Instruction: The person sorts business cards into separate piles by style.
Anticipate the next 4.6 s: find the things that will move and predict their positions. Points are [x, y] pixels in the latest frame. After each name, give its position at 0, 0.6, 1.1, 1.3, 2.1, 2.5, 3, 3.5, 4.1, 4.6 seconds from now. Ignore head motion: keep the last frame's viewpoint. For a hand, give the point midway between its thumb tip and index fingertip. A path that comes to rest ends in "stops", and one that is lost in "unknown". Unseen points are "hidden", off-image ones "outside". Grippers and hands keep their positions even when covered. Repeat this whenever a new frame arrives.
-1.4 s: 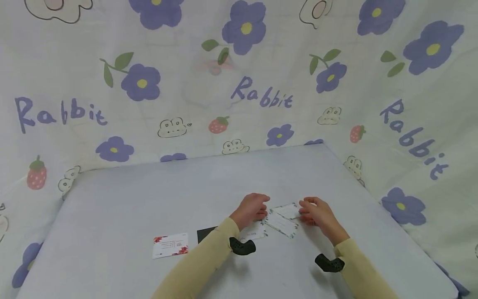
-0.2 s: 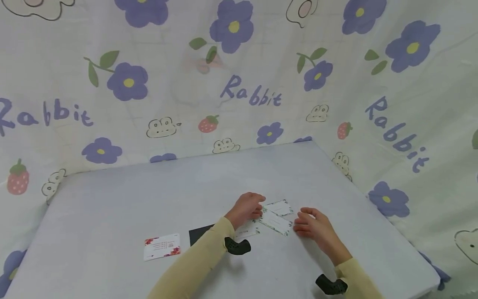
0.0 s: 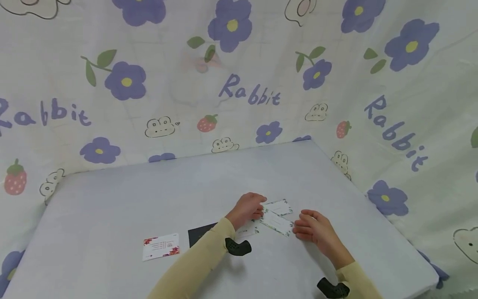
white business card with green leaf border: [277, 223] [277, 223] [279, 224] [279, 224] [262, 217] [246, 217] [240, 224] [240, 225] [241, 225] [249, 228]
left hand: [265, 194] [267, 195] [268, 196] [268, 196] [247, 193] [228, 197] [221, 205] stops
right hand: [299, 206] [301, 207] [302, 207] [302, 207] [284, 197] [267, 194] [259, 199] stops

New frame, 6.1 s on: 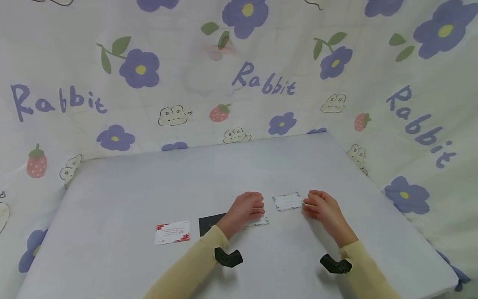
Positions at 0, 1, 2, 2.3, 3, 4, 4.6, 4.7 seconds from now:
white business card with green leaf border: [288, 202] [288, 202] [293, 198] [292, 199] [275, 200] [246, 210] [245, 213] [245, 215]
left hand: [263, 192] [275, 189] [275, 189] [275, 188] [258, 186] [233, 194] [233, 197] [232, 198]
right hand: [307, 188] [315, 185] [305, 182] [305, 182] [294, 180] [271, 185] [269, 188] [269, 189]

